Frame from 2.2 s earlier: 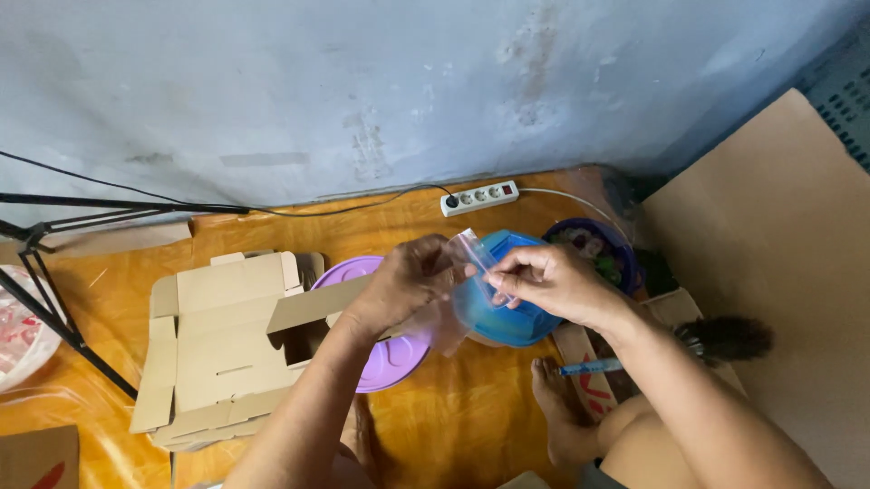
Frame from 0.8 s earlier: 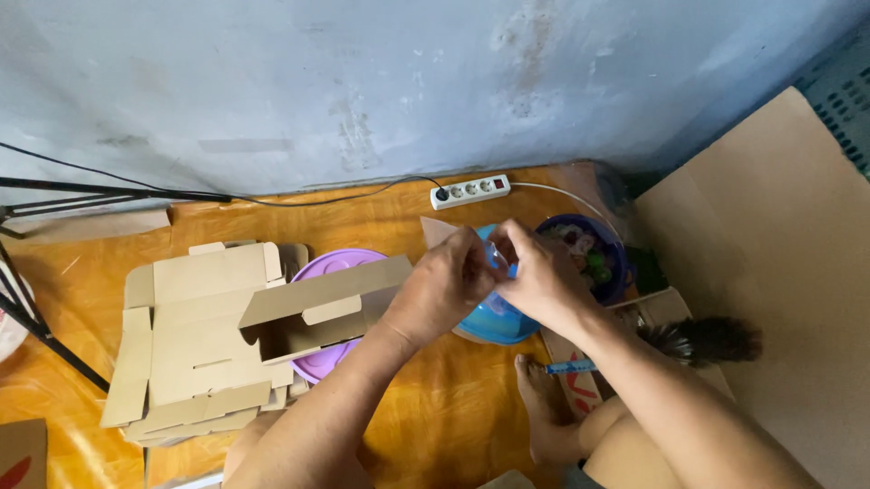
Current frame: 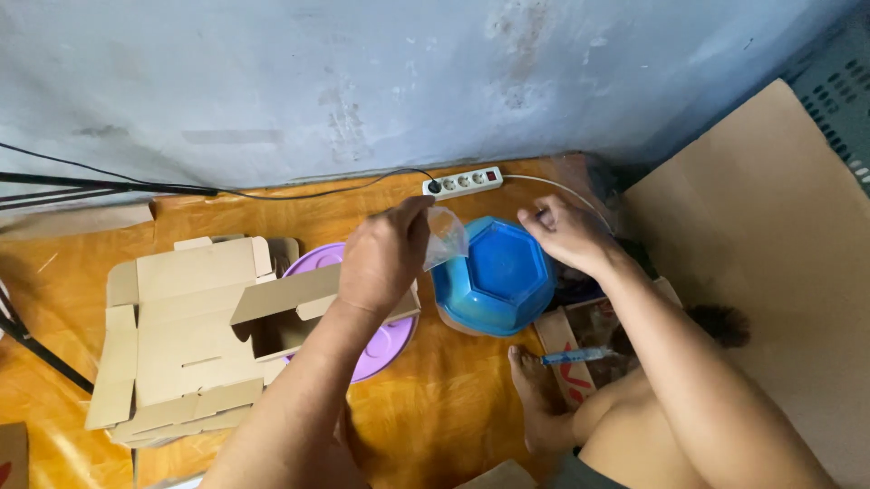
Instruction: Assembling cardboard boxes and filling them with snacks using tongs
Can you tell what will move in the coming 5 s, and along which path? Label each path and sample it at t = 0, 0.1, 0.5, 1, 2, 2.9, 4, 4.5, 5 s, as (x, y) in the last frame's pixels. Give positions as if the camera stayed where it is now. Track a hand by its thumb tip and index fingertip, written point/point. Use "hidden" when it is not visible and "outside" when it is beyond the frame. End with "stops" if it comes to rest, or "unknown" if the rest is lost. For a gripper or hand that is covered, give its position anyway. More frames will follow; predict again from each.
small clear zip bag: (443, 238) (437, 234) (434, 231) (424, 226) (433, 236) (451, 242) (453, 243) (448, 254) (438, 239)
blue hexagonal lid: (495, 274) (495, 274) (501, 275) (559, 244) (665, 318) (626, 330) stops
metal tongs: hidden hidden hidden hidden hidden (716, 436) (523, 295) (545, 292) (580, 268)
left hand: (419, 219)/(433, 207) (411, 215)/(423, 200) (406, 214)/(418, 195) (398, 206)/(409, 188) (410, 211)/(416, 198) (427, 224)/(431, 209) (430, 226)/(442, 218) (429, 229)/(433, 224) (419, 221)/(415, 231)
right hand: (523, 215)/(537, 207) (535, 240)/(555, 224) (536, 259)/(549, 245) (604, 231)/(620, 223) (687, 333)/(681, 350) (732, 485)/outside (552, 335)/(553, 307) (570, 319)/(576, 306) (648, 335)/(635, 282)

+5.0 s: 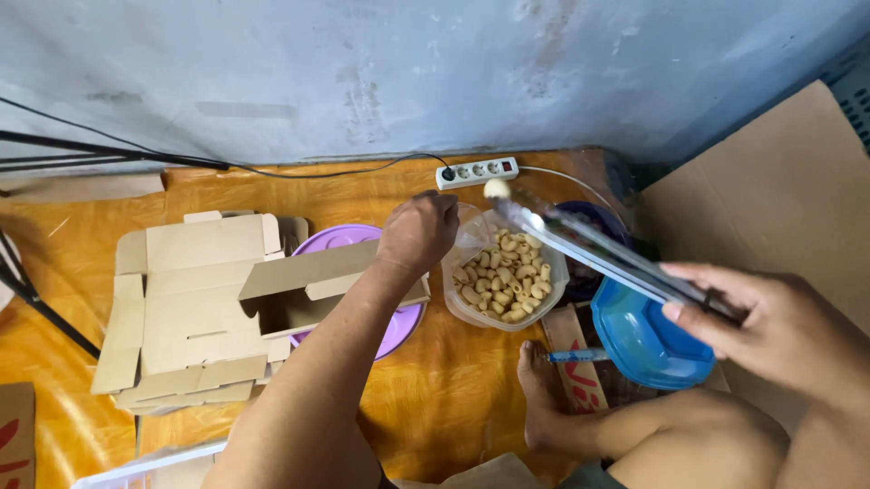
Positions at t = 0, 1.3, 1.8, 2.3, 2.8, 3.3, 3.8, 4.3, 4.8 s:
metal tongs: (612, 258) (589, 286) (548, 292) (543, 284) (542, 283) (568, 271) (574, 281) (595, 267) (540, 284)
pale puffed snack piece: (498, 189) (450, 226) (447, 236) (449, 234) (449, 237) hidden hidden hidden hidden
pale puffed snack piece: hidden hidden hidden hidden hidden (487, 240) (464, 234) hidden hidden
right hand: (682, 325)/(668, 273) (630, 325)/(629, 303) (592, 316)/(574, 297) (582, 300)/(571, 296) (575, 295)/(575, 300) (620, 310)/(605, 272) (639, 336)/(620, 287) (636, 308)/(629, 270) (563, 309)/(571, 289)

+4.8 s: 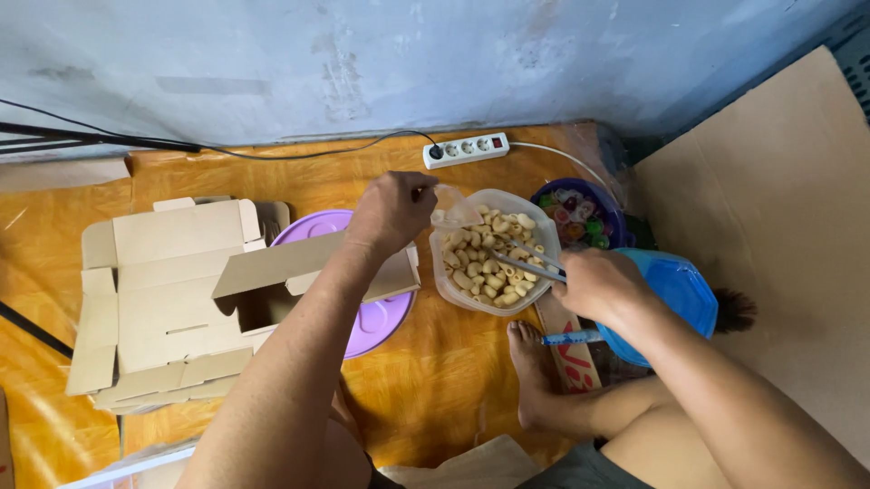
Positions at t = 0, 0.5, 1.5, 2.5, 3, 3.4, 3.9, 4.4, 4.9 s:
small clear zip bag: (453, 209) (452, 211) (468, 230) (475, 242) (465, 205) (465, 218) (465, 221) (456, 215) (455, 229)
metal tongs: (533, 265) (533, 262) (598, 261) (584, 276) (574, 253) (543, 240) (539, 237) (561, 231) (565, 263)
left hand: (431, 193)/(436, 185) (431, 194)/(436, 187) (446, 213)/(450, 211) (459, 221)/(459, 234) (442, 195)/(446, 189) (444, 199)/(448, 195) (443, 201)/(449, 198) (433, 202)/(437, 195) (441, 204)/(444, 210)
right hand: (557, 289)/(565, 269) (558, 285)/(567, 261) (661, 300)/(656, 270) (658, 325)/(644, 279) (614, 281)/(613, 255) (578, 267)/(570, 250) (567, 262)/(574, 259) (614, 267)/(610, 235) (636, 314)/(622, 268)

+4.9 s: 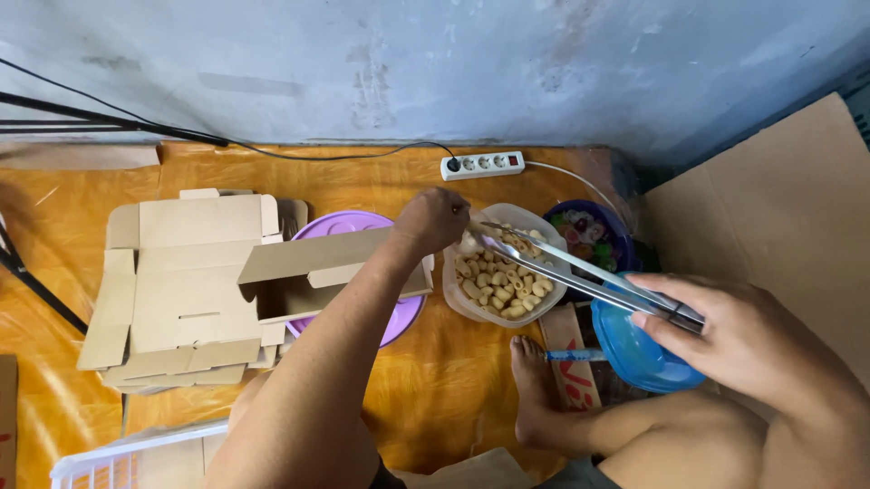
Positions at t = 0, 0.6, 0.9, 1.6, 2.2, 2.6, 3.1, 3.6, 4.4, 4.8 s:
small clear zip bag: (473, 235) (478, 207) (471, 211) (471, 214) (467, 215) (471, 225) stops
metal tongs: (585, 274) (580, 274) (525, 264) (526, 258) (612, 248) (599, 249) (568, 287) (532, 286) (554, 285) (558, 283)
pale puffed snack piece: hidden hidden hidden (483, 238) (497, 192) hidden hidden hidden hidden hidden
left hand: (462, 209)/(464, 215) (455, 189)/(461, 188) (453, 193)/(458, 189) (452, 197)/(458, 193) (447, 196)/(453, 199) (452, 196)/(460, 201) (459, 202)/(467, 206) stops
right hand: (654, 330)/(642, 283) (621, 300)/(617, 273) (556, 298)/(553, 275) (559, 298)/(559, 278) (685, 307)/(670, 263) (671, 309)/(659, 256) (612, 314)/(603, 289) (563, 314)/(559, 297) (599, 309)/(591, 280) (593, 309)/(591, 283)

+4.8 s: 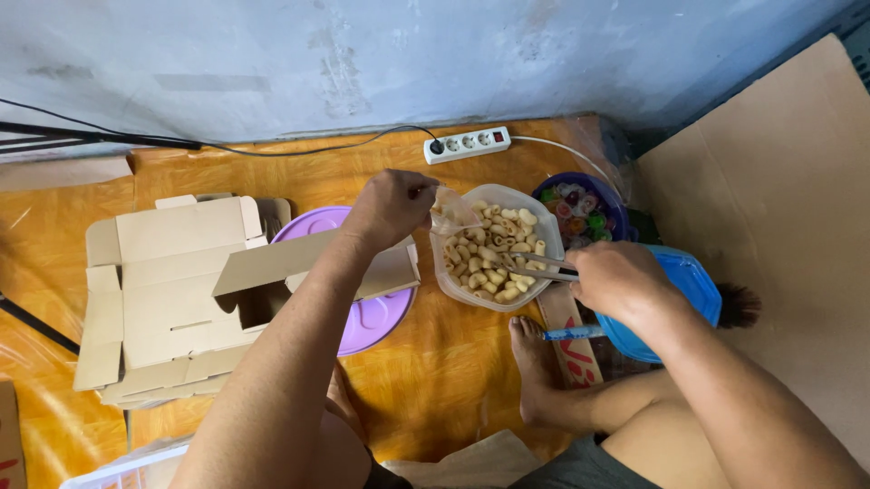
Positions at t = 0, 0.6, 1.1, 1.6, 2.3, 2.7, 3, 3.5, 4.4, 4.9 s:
small clear zip bag: (453, 212) (441, 202) (442, 206) (500, 220) (522, 204) (515, 209) (518, 206) (516, 207) (493, 218) (489, 217)
metal tongs: (541, 266) (573, 226) (574, 238) (501, 143) (546, 90) (546, 92) (548, 94) (556, 95) (469, 125) (503, 105)
left hand: (432, 198)/(439, 194) (417, 184)/(424, 186) (419, 187)/(429, 190) (477, 198)/(487, 197) (518, 250)/(499, 192) (520, 247)/(516, 213) (508, 242)/(511, 218) (512, 231)/(512, 206) (477, 205)/(485, 191) (468, 193)/(473, 184)
right hand: (577, 290)/(574, 264) (629, 266)/(623, 229) (647, 297)/(627, 238) (533, 249)/(547, 221) (556, 204)/(556, 212) (560, 200)/(558, 208) (558, 199)/(558, 206) (556, 192)/(558, 200) (508, 218)/(528, 233) (536, 199)/(562, 201)

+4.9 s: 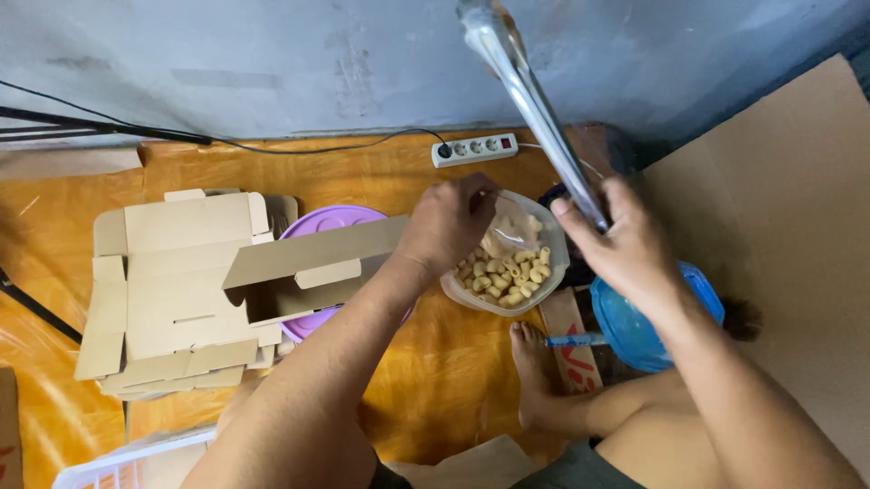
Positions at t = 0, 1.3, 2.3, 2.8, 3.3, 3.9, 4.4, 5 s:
small clear zip bag: (511, 225) (468, 202) (456, 199) (456, 204) (458, 207) (460, 207) (458, 208) (517, 227)
metal tongs: (534, 115) (539, 244) (605, 227) (592, 243) (591, 246) (597, 246) (599, 250) (510, 156)
pale puffed snack piece: hidden hidden (504, 186) (466, 187) (466, 193) hidden hidden hidden
left hand: (493, 200)/(498, 192) (449, 174)/(453, 169) (436, 175)/(439, 169) (438, 179)/(443, 172) (444, 184)/(450, 175) (445, 184)/(451, 174) (448, 181)/(454, 173) (483, 191)/(496, 189)
right hand: (561, 211)/(585, 214) (583, 268)/(575, 246) (658, 267)/(660, 233) (674, 299)/(665, 248) (665, 301)/(658, 245) (673, 304)/(668, 251) (669, 308)/(672, 256) (546, 260)/(567, 242)

